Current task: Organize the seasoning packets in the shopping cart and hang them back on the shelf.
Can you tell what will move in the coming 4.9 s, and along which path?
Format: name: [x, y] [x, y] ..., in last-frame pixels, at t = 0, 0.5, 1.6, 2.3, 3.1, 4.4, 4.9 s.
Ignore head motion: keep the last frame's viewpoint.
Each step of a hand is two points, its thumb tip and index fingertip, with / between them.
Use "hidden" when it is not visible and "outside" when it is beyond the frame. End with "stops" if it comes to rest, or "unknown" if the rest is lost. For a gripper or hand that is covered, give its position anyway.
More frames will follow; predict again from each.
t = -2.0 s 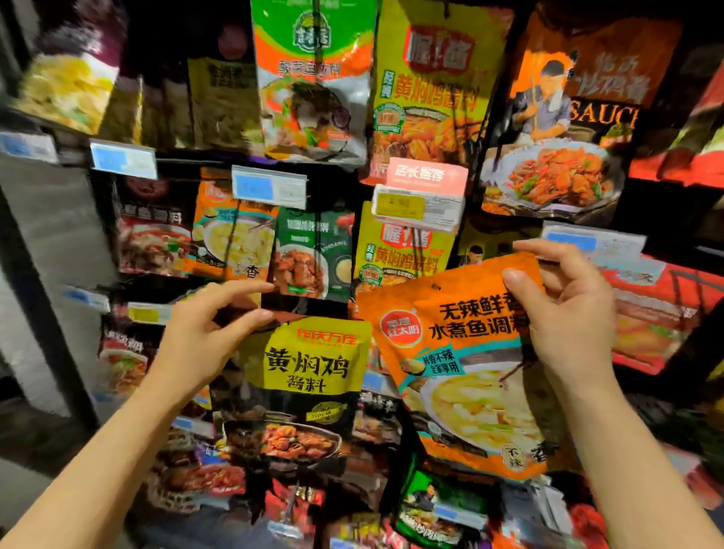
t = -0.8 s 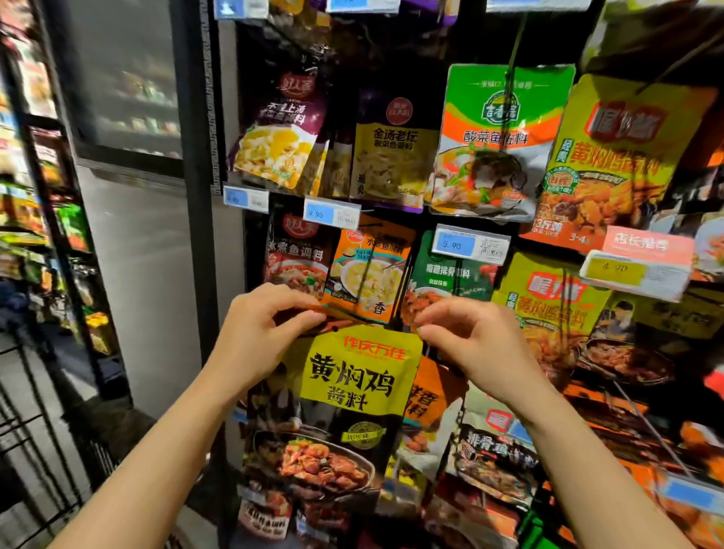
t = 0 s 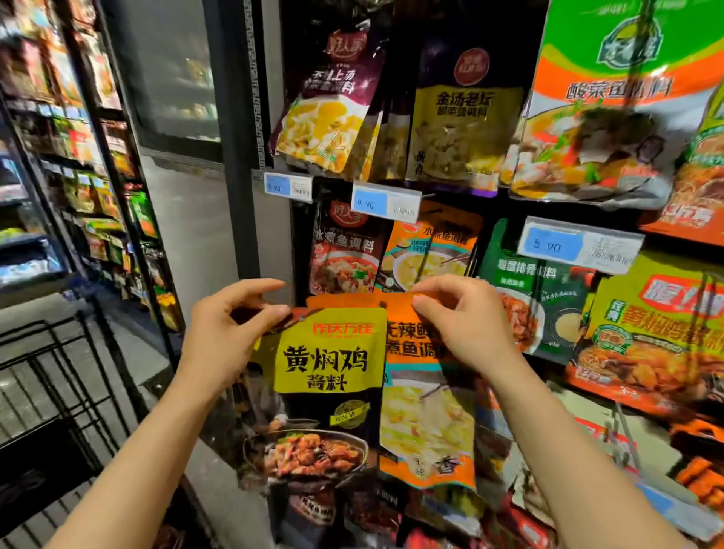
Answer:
orange boiled-fish seasoning packet: [421, 391] [395, 298] [397, 293] [402, 289] [404, 286] [425, 265] [425, 265]
yellow-and-black braised chicken sauce packet: [311, 396] [332, 338] [340, 340] [360, 331] [370, 332] [387, 402] outside
left hand: [287, 307]/[290, 286] [305, 276]/[308, 257] [313, 271]/[315, 252] [338, 267]/[348, 246] [346, 269]/[354, 246] [373, 322]/[370, 299] [581, 503]/[555, 388]
right hand: [412, 293]/[407, 290] [414, 221]/[406, 212] [408, 216]/[407, 212] [425, 211]/[418, 213] [399, 297]/[378, 262] [413, 342]/[401, 326] outside

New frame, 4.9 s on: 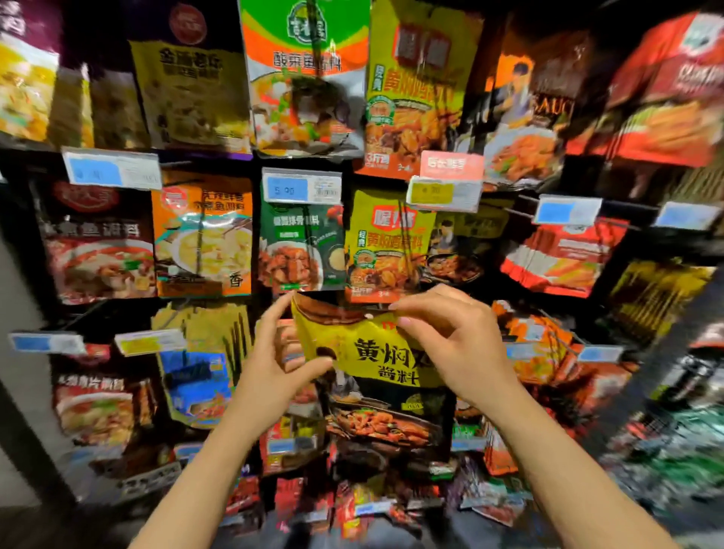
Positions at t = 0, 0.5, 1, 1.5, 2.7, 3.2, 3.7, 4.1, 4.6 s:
yellow-and-black braised chicken sauce packet: [373, 379] [460, 381] [544, 351] [573, 298] [547, 291] [542, 281] [534, 282] [547, 278] [510, 253]
left hand: [333, 361]/[303, 293] [392, 342]/[377, 294] [507, 317]/[479, 266] [521, 279]/[496, 236] [511, 264]/[487, 224] [514, 254]/[483, 216] [506, 255]/[481, 220] [502, 273]/[478, 231] [469, 264]/[457, 225]
right hand: [400, 315]/[389, 306] [490, 300]/[491, 290] [550, 289]/[585, 249] [563, 240]/[606, 198] [563, 231]/[593, 189] [560, 220]/[596, 183] [560, 229]/[593, 204] [505, 296]/[522, 254] [473, 285]/[491, 238]

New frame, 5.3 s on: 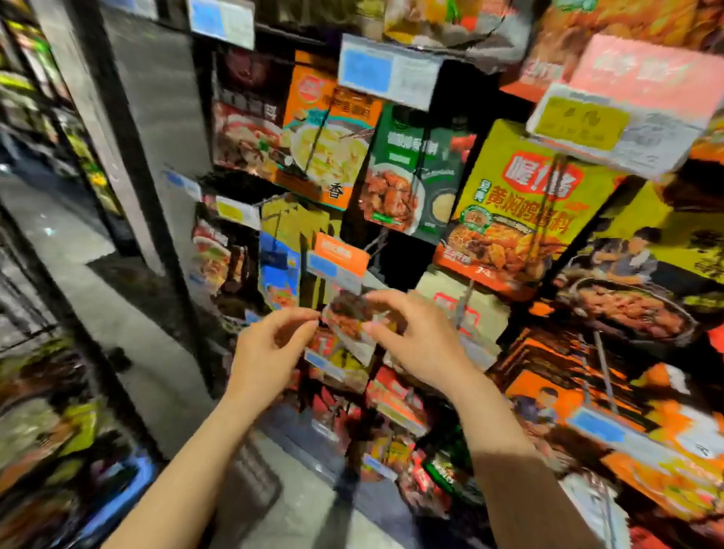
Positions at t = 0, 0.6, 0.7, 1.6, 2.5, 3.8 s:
orange boiled-fish seasoning packet: hidden outside outside outside [39, 472] [61, 479]
left hand: [313, 326]/[322, 320] outside outside outside outside outside
right hand: [361, 323]/[358, 296] outside outside [13, 477]/outside outside outside

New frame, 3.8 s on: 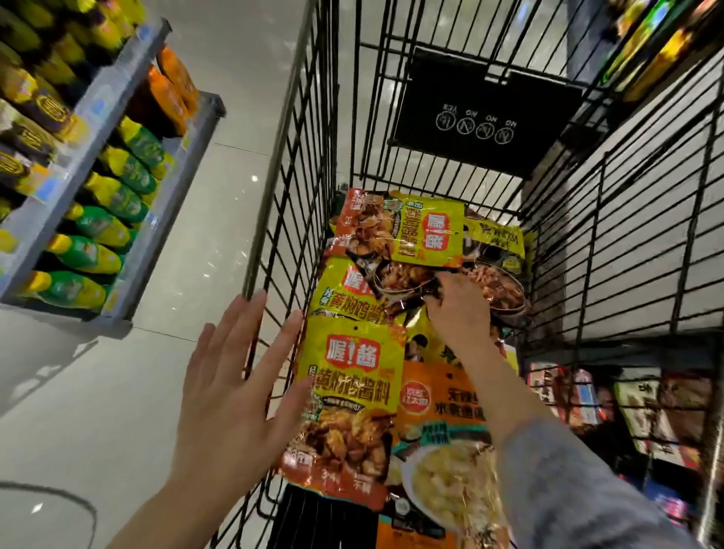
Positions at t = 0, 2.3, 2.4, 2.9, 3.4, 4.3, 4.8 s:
orange boiled-fish seasoning packet: [447, 458] [447, 458] [447, 458] [447, 458] [447, 458] [447, 458] [449, 492]
yellow-green and orange chicken sauce packet: [348, 297] [376, 313] [412, 338] [483, 417] [343, 439] [343, 439] [342, 425]
left hand: [305, 373]/[292, 310] [290, 356]/[291, 314] [295, 356]/[294, 318] [300, 358]/[296, 325] [301, 360]/[295, 320] [299, 369]/[302, 325] [378, 348]/[377, 316]
right hand: [428, 293]/[440, 276] [415, 319]/[432, 299] [440, 324]/[458, 307] [495, 430]/[571, 431] [423, 427]/[430, 391] [483, 390]/[477, 362] [482, 425]/[472, 423]

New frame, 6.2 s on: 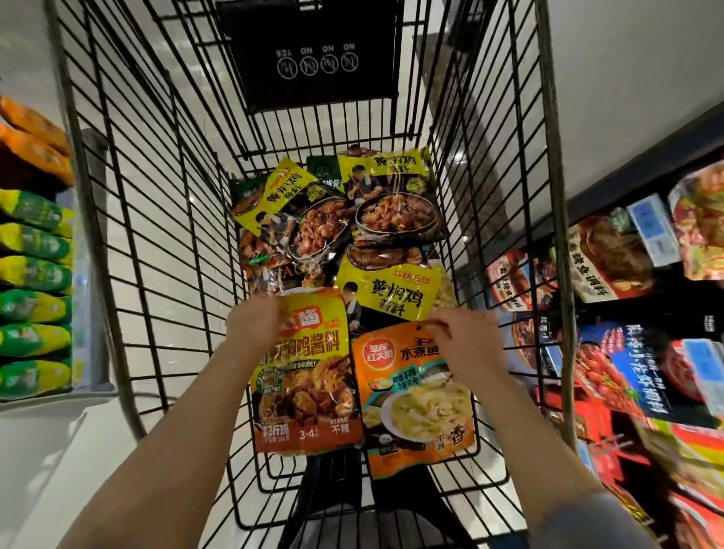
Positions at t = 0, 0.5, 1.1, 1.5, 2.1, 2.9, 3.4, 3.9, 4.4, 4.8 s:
orange boiled-fish seasoning packet: [413, 398] [411, 432] outside hidden hidden hidden hidden hidden hidden hidden
yellow-green and orange chicken sauce packet: [305, 374] [309, 415] [303, 442] hidden hidden hidden hidden hidden hidden hidden
left hand: [281, 311]/[278, 304] [291, 377]/[298, 363] [266, 435]/[285, 427] unknown
right hand: [431, 316]/[427, 317] [438, 373]/[423, 366] outside unknown

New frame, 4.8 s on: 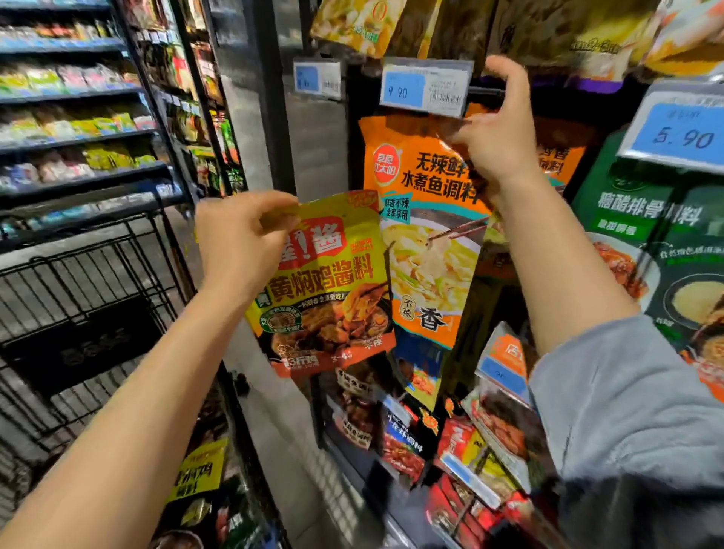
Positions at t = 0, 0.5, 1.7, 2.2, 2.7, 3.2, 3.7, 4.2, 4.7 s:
orange boiled-fish seasoning packet: [428, 232] [429, 232] [437, 207] [491, 191] [470, 149] stops
yellow-green and orange chicken sauce packet: [321, 285] [323, 285] [316, 261] [262, 259] [295, 255] [307, 280] [363, 339] [471, 505] outside
left hand: [291, 217]/[296, 198] [304, 210]/[318, 196] [286, 189]/[308, 167] [217, 191]/[233, 142] [251, 188]/[268, 161] [281, 163]/[306, 156] [354, 187]/[391, 157] [394, 242]/[411, 233] [399, 233]/[520, 151]
right hand: [445, 141]/[484, 70] [446, 136]/[495, 57] [459, 187]/[479, 133] [444, 216]/[462, 193] [400, 148]/[394, 133] [378, 172]/[357, 151] [452, 190]/[446, 175] outside unknown

